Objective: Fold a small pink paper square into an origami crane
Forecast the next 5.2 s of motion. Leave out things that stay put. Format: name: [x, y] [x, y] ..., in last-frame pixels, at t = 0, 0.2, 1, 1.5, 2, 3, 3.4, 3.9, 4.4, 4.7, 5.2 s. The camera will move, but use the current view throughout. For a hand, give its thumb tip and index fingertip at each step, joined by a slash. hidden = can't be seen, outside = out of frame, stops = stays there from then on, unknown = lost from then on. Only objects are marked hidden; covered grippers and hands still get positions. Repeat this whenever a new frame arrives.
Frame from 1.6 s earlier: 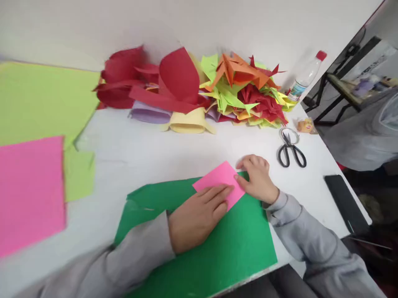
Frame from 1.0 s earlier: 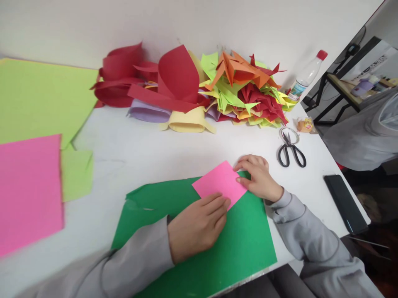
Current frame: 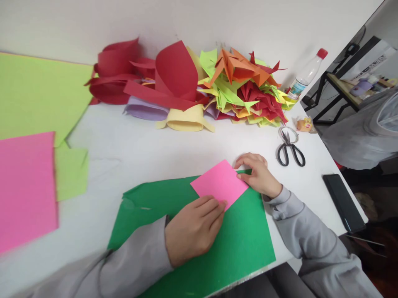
small pink folded paper square: [220, 185] [218, 186] [217, 186] [218, 188] [218, 183] [217, 188] [217, 188] [227, 191] [225, 193] stops
left hand: [224, 216]/[227, 214] [223, 219]/[225, 217] [224, 219]/[226, 218] [226, 228]/[220, 233] [231, 221]/[237, 200] [220, 234]/[226, 224] [222, 235]/[230, 225] [219, 208]/[217, 194] [216, 200]/[214, 181] stops
right hand: [239, 175]/[235, 169] [247, 168]/[239, 172] [232, 181]/[231, 167] [235, 176]/[232, 169] [236, 176]/[232, 168] [236, 175]/[230, 169] [243, 179]/[215, 169] [228, 194]/[229, 184] [250, 171]/[245, 174] [245, 177]/[245, 181] [228, 192]/[226, 174]

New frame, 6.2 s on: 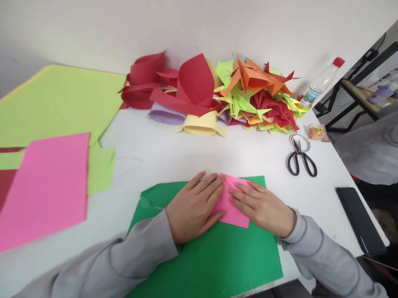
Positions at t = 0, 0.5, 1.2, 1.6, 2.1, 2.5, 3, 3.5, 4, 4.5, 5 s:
left hand: [225, 209]/[226, 187] [225, 209]/[228, 185] [218, 210]/[230, 189] [218, 210]/[231, 192] [218, 209]/[232, 192] [217, 209]/[231, 193] [219, 209]/[230, 192] [222, 211]/[231, 194] [223, 213]/[230, 192] [225, 213]/[230, 192] [225, 215]/[228, 188]
right hand: [242, 207]/[229, 200] [244, 206]/[233, 201] [246, 211]/[232, 205] [246, 208]/[233, 203] [245, 210]/[232, 205] [245, 209]/[232, 205] [245, 210]/[231, 205] [245, 211]/[232, 205] [237, 215]/[231, 200] [239, 212]/[231, 201] [240, 211]/[230, 202]

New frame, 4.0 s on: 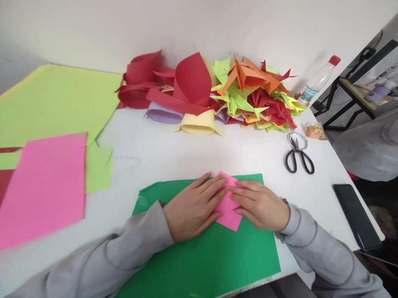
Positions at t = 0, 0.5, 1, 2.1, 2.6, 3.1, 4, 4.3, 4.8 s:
right hand: [235, 212]/[229, 198] [237, 209]/[229, 199] [237, 208]/[228, 199] [239, 210]/[229, 201] [238, 209]/[229, 201] [233, 215]/[230, 198] [246, 205]/[248, 206] [240, 201]/[239, 200] [239, 202]/[239, 203]

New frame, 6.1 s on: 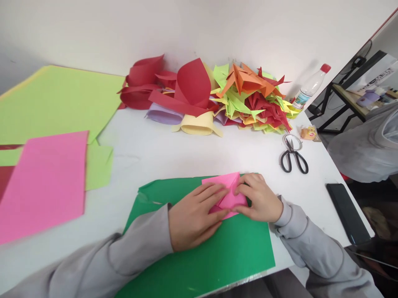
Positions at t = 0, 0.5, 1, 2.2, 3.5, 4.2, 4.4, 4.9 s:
left hand: [218, 218]/[231, 210] [225, 232]/[233, 216] [225, 235]/[233, 218] [226, 239]/[233, 219] [228, 231]/[233, 220] [219, 212]/[221, 209] [220, 213]/[222, 210] [221, 217]/[221, 216]
right hand: [231, 210]/[234, 197] [232, 213]/[235, 195] [233, 194]/[240, 188] [236, 169]/[244, 172] [234, 174]/[240, 177] [226, 186]/[230, 180] [232, 176]/[235, 175] [233, 169]/[242, 167]

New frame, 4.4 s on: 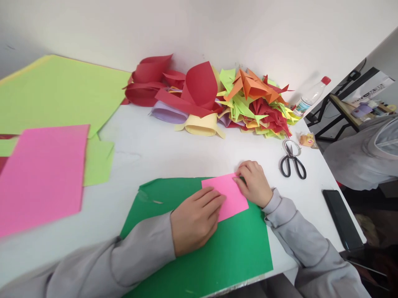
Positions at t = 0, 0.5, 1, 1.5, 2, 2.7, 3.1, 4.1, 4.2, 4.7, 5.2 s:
small pink folded paper square: [226, 196] [226, 196] [225, 196] [222, 197] [221, 201] [225, 206] [237, 215] [232, 180] [225, 187] [223, 209] [220, 213]
left hand: [221, 215]/[222, 212] [221, 219]/[221, 218] [222, 227]/[219, 227] [219, 219]/[219, 224] [214, 196]/[218, 192] [211, 199]/[222, 191] [187, 217]/[199, 202] [209, 195]/[223, 186] [204, 194]/[220, 188] [217, 195]/[223, 182] [214, 193]/[218, 174]
right hand: [233, 179]/[236, 178] [234, 171]/[243, 170] [229, 183]/[235, 173] [223, 211]/[223, 184] [221, 215]/[224, 188] [230, 196]/[226, 178] [244, 200]/[234, 195] [243, 183]/[243, 174] [244, 185]/[239, 181] [231, 202]/[229, 192] [232, 198]/[238, 201]

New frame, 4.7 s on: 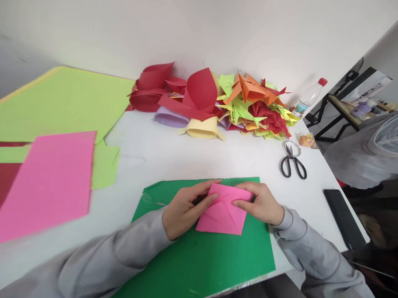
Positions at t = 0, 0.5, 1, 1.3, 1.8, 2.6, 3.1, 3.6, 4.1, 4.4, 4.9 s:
small pink folded paper square: [225, 209] [222, 213] [221, 216] [222, 218] [222, 221] [222, 216] [225, 216] [228, 216] stops
left hand: [218, 196]/[224, 183] [215, 194]/[219, 175] [212, 191]/[221, 180] [217, 193]/[223, 192] [218, 194]/[219, 199] [220, 229]/[231, 213] [217, 223]/[225, 209] [219, 220]/[227, 212] [221, 219]/[229, 212] [222, 221]/[231, 210] [224, 223]/[229, 211]
right hand: [232, 202]/[230, 193] [233, 199]/[239, 202] [227, 195]/[235, 196] [228, 192]/[228, 197] [230, 196]/[226, 197] [232, 203]/[229, 201] [231, 203]/[226, 200] [241, 195]/[239, 182] [244, 193]/[239, 180] [238, 190]/[240, 178] [228, 191]/[221, 189]

